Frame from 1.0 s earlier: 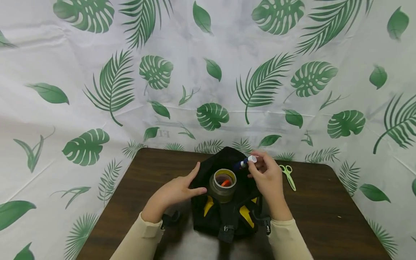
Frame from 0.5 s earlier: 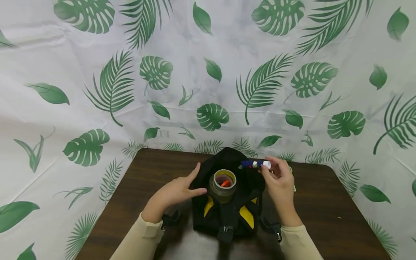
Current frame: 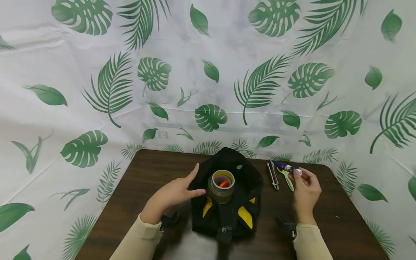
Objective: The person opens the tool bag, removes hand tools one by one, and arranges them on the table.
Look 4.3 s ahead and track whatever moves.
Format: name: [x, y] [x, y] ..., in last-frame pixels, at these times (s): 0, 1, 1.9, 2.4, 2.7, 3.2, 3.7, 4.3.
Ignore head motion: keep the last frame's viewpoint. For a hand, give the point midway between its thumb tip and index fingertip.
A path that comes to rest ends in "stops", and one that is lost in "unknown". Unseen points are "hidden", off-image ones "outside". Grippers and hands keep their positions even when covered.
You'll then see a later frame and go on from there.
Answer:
blue and white glue stick: [288, 168] [303, 181] [297, 180] stops
right hand: [298, 170] [307, 185] [301, 182] [303, 181] [305, 179] [299, 176] [294, 165] [257, 162]

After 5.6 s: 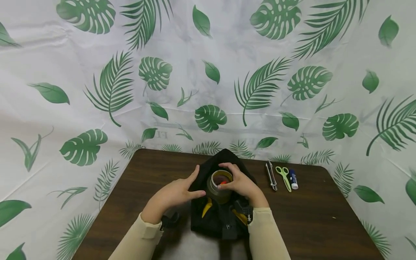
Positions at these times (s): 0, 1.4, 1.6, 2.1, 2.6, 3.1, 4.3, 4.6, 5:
white tape roll with yellow core: [222, 180] [220, 176] [220, 175] [230, 166] [253, 166] [284, 170] [316, 191] stops
right hand: [219, 175] [223, 177] [223, 176] [234, 167] [257, 168] [288, 173] [318, 191] stops

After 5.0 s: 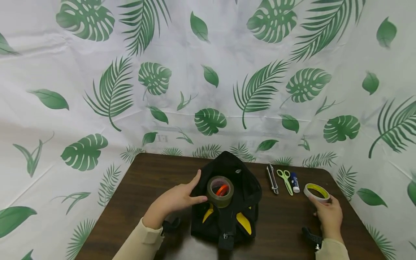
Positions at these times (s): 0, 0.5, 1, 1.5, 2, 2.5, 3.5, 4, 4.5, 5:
white tape roll with yellow core: [317, 193] [311, 187] [309, 184] stops
right hand: [321, 195] [321, 194] [317, 191] [313, 187] [297, 185] [284, 175] [220, 165] [216, 177] [220, 186] [221, 187]

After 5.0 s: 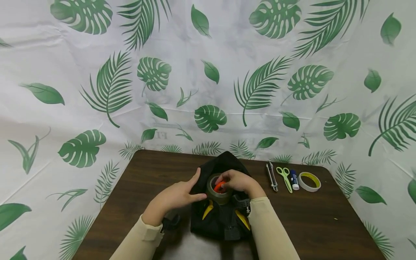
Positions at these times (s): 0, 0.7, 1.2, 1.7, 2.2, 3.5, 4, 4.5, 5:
orange tape roll: [220, 186] [223, 173] [239, 166] [268, 172] [279, 195] [277, 202] stops
right hand: [221, 185] [226, 167] [246, 160] [279, 169] [286, 190] [283, 198] [286, 195] [279, 176] [227, 169]

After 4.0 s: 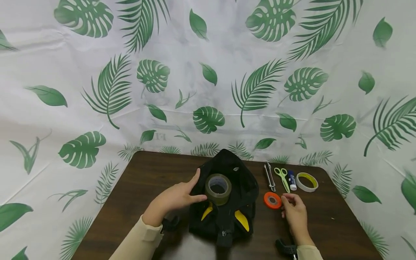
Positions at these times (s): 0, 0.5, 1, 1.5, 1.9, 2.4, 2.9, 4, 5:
wide clear packing tape roll: [218, 189] [218, 189] [218, 189] [218, 189] [217, 188] [216, 188] [217, 189] [255, 182] [303, 204]
right hand: [284, 195] [276, 175] [225, 169] [220, 180] [222, 185] [221, 186] [221, 179] [272, 176] [319, 200]

